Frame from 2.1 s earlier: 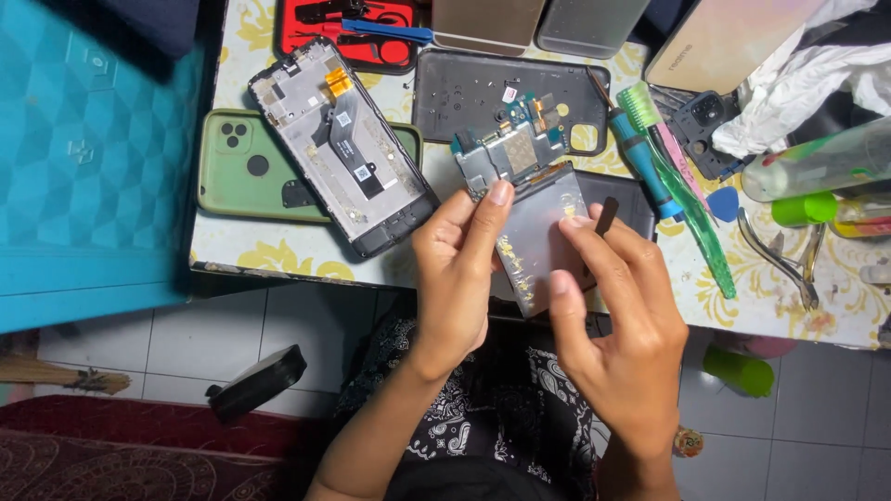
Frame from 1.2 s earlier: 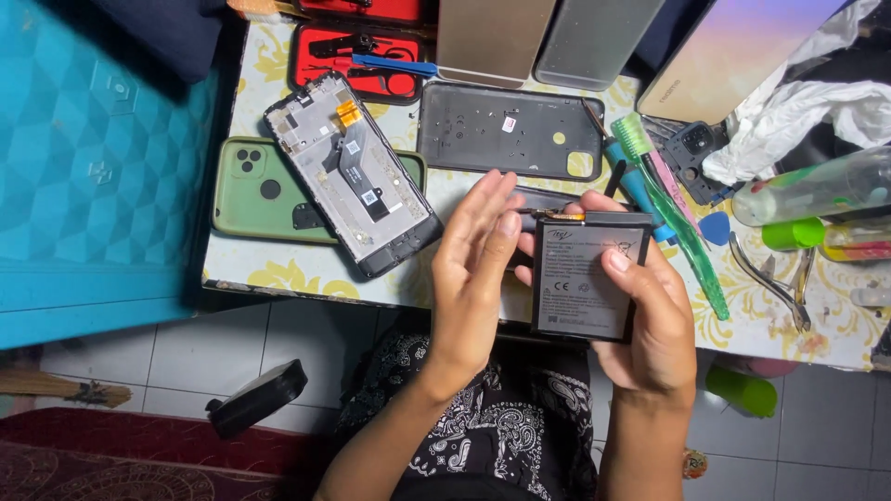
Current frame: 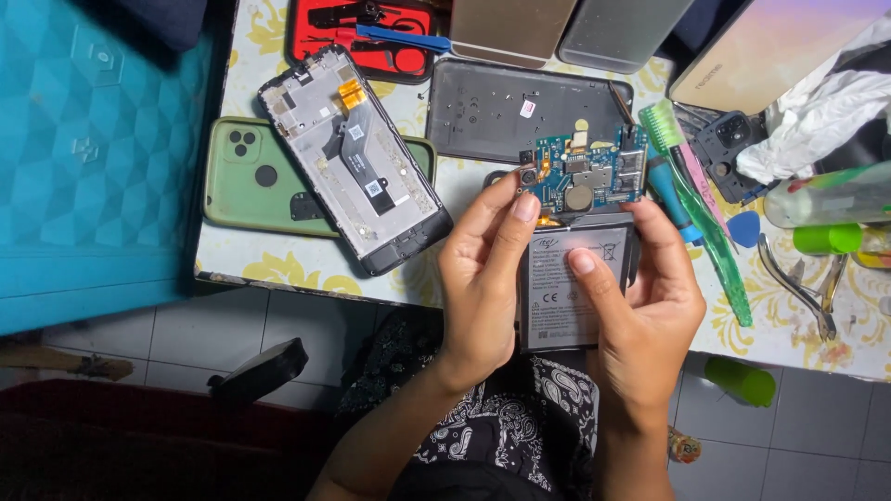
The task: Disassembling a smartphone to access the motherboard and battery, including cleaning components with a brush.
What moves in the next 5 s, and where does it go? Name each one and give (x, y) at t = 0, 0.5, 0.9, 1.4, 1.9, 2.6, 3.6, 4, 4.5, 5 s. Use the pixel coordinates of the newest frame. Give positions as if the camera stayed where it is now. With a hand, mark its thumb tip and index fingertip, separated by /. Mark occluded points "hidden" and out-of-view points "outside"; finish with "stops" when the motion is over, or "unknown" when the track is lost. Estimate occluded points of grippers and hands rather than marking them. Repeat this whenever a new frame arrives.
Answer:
blue motherboard with attached battery: (582, 212) (564, 193) (562, 194) (565, 202) (573, 205) (576, 207) (578, 204) (579, 207) (581, 212) (588, 208)
black tweezers: hidden hidden hidden (730, 191) (668, 217) (712, 186) (644, 188) (649, 187) (652, 184) (664, 183)
left hand: (527, 213)/(536, 174) (540, 216)/(535, 171) (521, 208)/(537, 181) (520, 208)/(545, 190) (533, 215)/(548, 212) (532, 214)/(547, 206) (538, 213)/(546, 178) (526, 191)/(540, 173) (525, 193)/(547, 168) (536, 191)/(542, 168)
right hand: (577, 262)/(626, 204) (555, 244)/(604, 192) (555, 244)/(605, 195) (678, 228)/(698, 184) (655, 219)/(696, 228) (679, 184)/(669, 144) (622, 180)/(611, 194) (628, 183)/(609, 197) (633, 185)/(610, 206) (645, 183)/(621, 210)

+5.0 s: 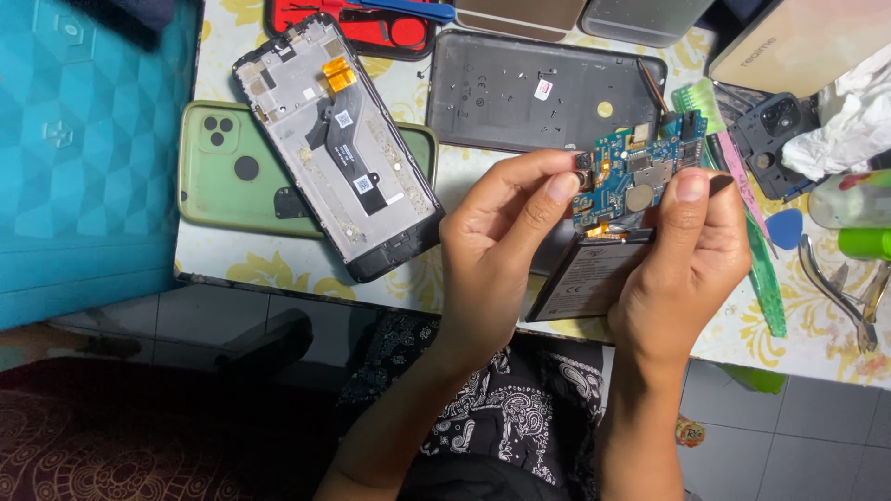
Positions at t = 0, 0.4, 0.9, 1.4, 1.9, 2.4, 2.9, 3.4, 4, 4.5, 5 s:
black tweezers: (718, 184) (725, 184) (728, 180) (729, 180) (717, 180) (719, 181) (709, 180) (710, 179) (736, 212) (734, 217) (738, 227)
left hand: (564, 192)/(572, 164) (585, 201)/(591, 166) (593, 204)/(604, 166) (589, 207)/(600, 159) (584, 200)/(607, 172) (563, 197)/(596, 146) (570, 191)/(590, 168) (574, 195)/(600, 173) (567, 184)/(586, 166) (566, 188)/(580, 168) (566, 193)/(579, 167)
right hand: (695, 183)/(662, 212) (700, 185)/(666, 209) (701, 182)/(669, 205) (706, 182)/(670, 207) (691, 181)/(661, 211) (694, 182)/(660, 203) (686, 183)/(653, 210) (687, 184)/(654, 210) (702, 200)/(685, 221) (700, 202)/(688, 223) (703, 207)/(694, 225)

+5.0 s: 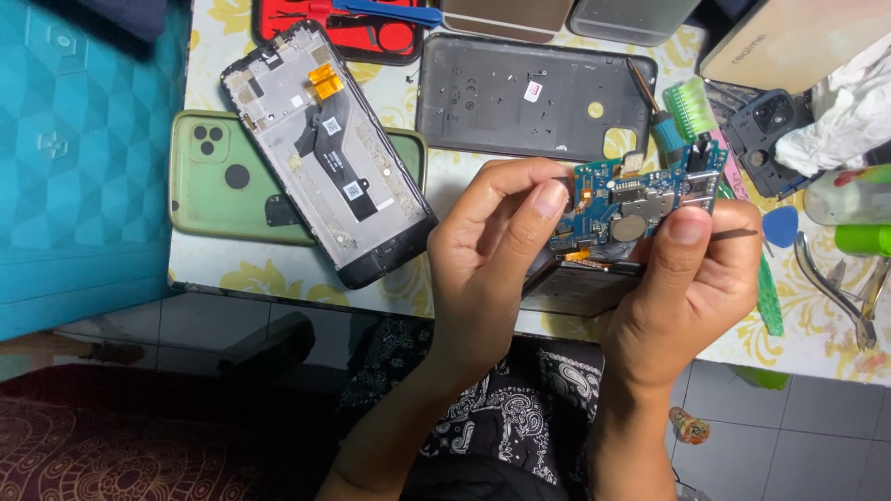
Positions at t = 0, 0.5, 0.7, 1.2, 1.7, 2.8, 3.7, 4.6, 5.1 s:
blue motherboard with attached battery: (624, 225) (632, 238) (633, 240) (640, 226) (624, 222) (618, 262) (608, 258) (619, 255) (611, 258)
black tweezers: (731, 234) (736, 262) (737, 268) (751, 252) hidden (810, 300) (803, 309) (804, 282) (784, 257)
left hand: (553, 203)/(566, 175) (582, 218)/(590, 171) (580, 220)/(587, 178) (612, 301)/(564, 180) (591, 254)/(589, 242) (580, 273)/(582, 295) (564, 267)/(555, 298) (572, 275)/(567, 282) (567, 272)/(569, 277)
right hand: (694, 214)/(687, 232) (698, 236)/(688, 256) (699, 240)/(686, 256) (709, 232)/(702, 242) (722, 230)/(677, 204) (869, 294)/(775, 263) (767, 275)/(819, 290) (756, 264)/(834, 273) (737, 247)/(812, 249)

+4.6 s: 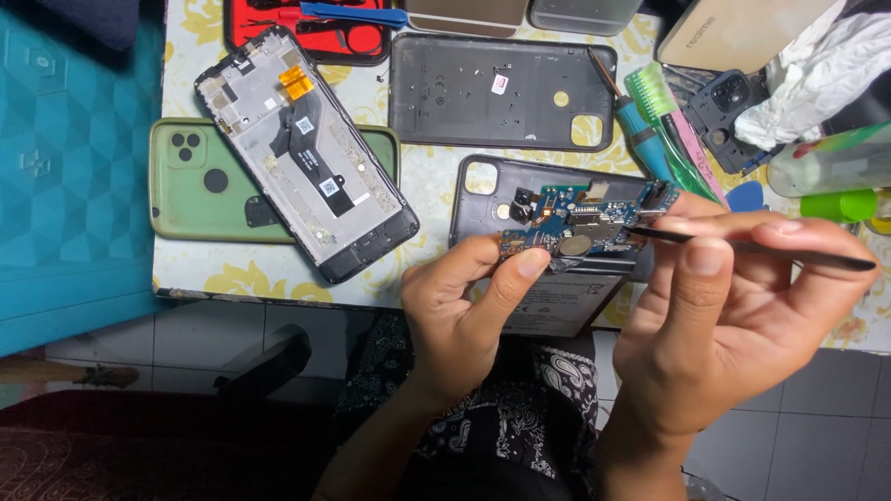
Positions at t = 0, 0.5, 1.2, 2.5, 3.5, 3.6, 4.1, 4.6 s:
blue motherboard with attached battery: (578, 239) (571, 242) (569, 216) (578, 217) (600, 212) (611, 211) (507, 186) (540, 219)
black tweezers: (749, 249) (731, 228) (587, 250) (662, 255) (717, 238) (725, 260) (673, 212) (636, 178)
left hand: (534, 262)/(530, 270) (529, 260)/(532, 265) (548, 260)/(532, 263) (544, 233)/(544, 165) (554, 248)/(497, 168) (588, 315)/(548, 182) (490, 220)/(526, 196) (522, 222)/(547, 213)
right hand: (705, 236)/(775, 237) (688, 221)/(756, 217) (617, 283)/(697, 300) (599, 229)/(602, 207) (625, 222)/(642, 228) (639, 222)/(663, 240) (537, 251)/(506, 210) (602, 194)/(595, 178)

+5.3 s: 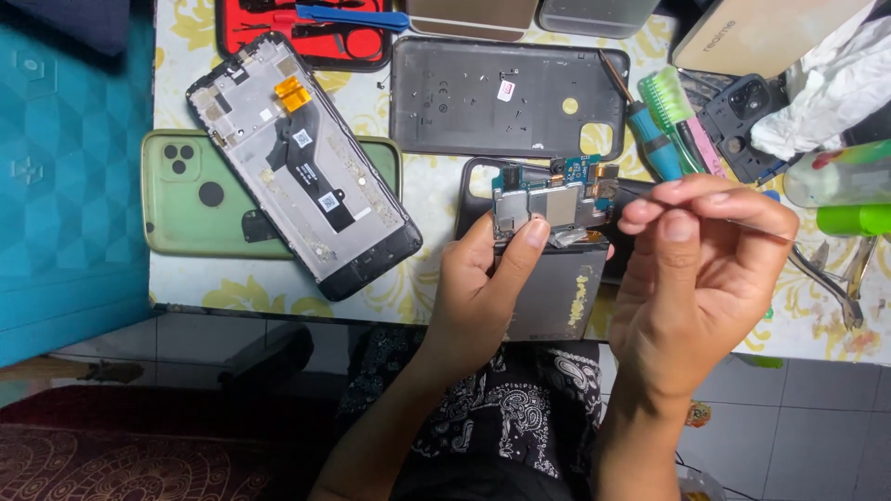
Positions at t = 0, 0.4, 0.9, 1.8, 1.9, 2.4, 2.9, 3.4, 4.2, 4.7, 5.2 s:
blue motherboard with attached battery: (554, 227) (552, 220) (555, 224) (550, 226) (550, 225) (557, 221) (542, 211) (542, 211) (546, 209) (552, 235) (524, 230)
black tweezers: (696, 212) (693, 207) (692, 189) (676, 178) (680, 181) (662, 226) (604, 297) (625, 276) (591, 190) (714, 180) (664, 90)
small camera module: (557, 166) (555, 156) (560, 159) (556, 160) (556, 160) (562, 158) (563, 159) (559, 161) (553, 163) (611, 115) (578, 105)
left hand: (538, 236)/(562, 218) (538, 227)/(556, 212) (540, 227)/(563, 209) (536, 229)/(558, 210) (535, 229)/(557, 210) (541, 230)/(559, 217) (545, 238)/(563, 210) (550, 237)/(558, 226) (550, 235)/(561, 213) (543, 240)/(556, 233) (513, 235)/(533, 223)
right hand: (677, 214)/(719, 204) (659, 189)/(710, 196) (662, 178)/(707, 177) (660, 177)/(689, 170) (663, 177)/(692, 171) (632, 210)/(686, 222) (559, 223)/(592, 258) (576, 205)/(614, 241) (592, 198)/(644, 220) (661, 157)/(730, 167) (630, 98)/(665, 85)

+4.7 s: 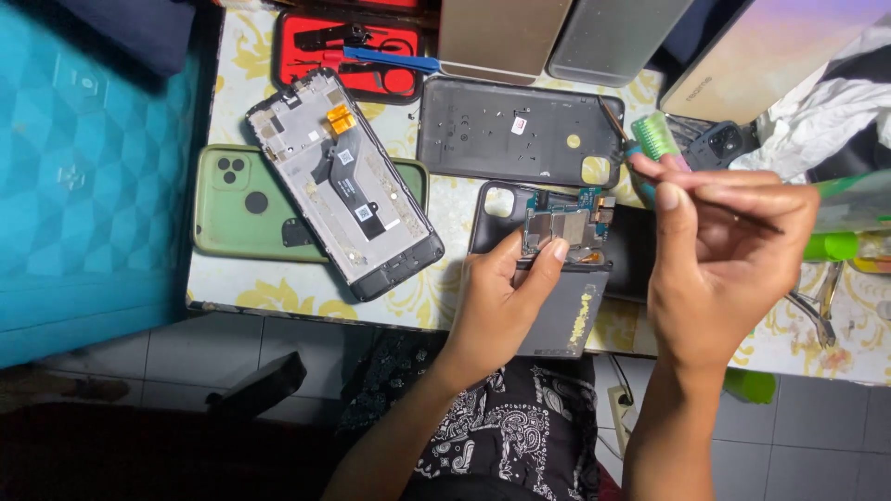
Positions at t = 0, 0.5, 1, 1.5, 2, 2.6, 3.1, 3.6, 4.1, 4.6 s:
blue motherboard with attached battery: (567, 250) (541, 245) (539, 242) (535, 240) (532, 241) (539, 226) (541, 229) (544, 234) (542, 236) (538, 230)
black tweezers: (713, 205) (668, 128) (661, 125) (667, 126) (691, 223) (568, 236) hidden hidden hidden hidden
small camera module: (625, 146) (593, 138) (580, 142) stops
left hand: (559, 255)/(569, 249) (532, 249)/(550, 239) (528, 245)/(545, 243) (522, 244)/(532, 257) (520, 246)/(538, 247) (543, 255)/(547, 242) (547, 262)/(552, 251) (549, 263)/(544, 218) (549, 264)/(550, 226) (541, 264)/(546, 238)
right hand: (666, 184)/(726, 194) (638, 134)/(668, 123) (630, 136)/(654, 121) (640, 133)/(659, 121) (651, 223)/(679, 211) (574, 243)/(604, 259) (567, 241)/(592, 260) (563, 243)/(583, 261) (567, 241)/(586, 262) (570, 237)/(591, 257)

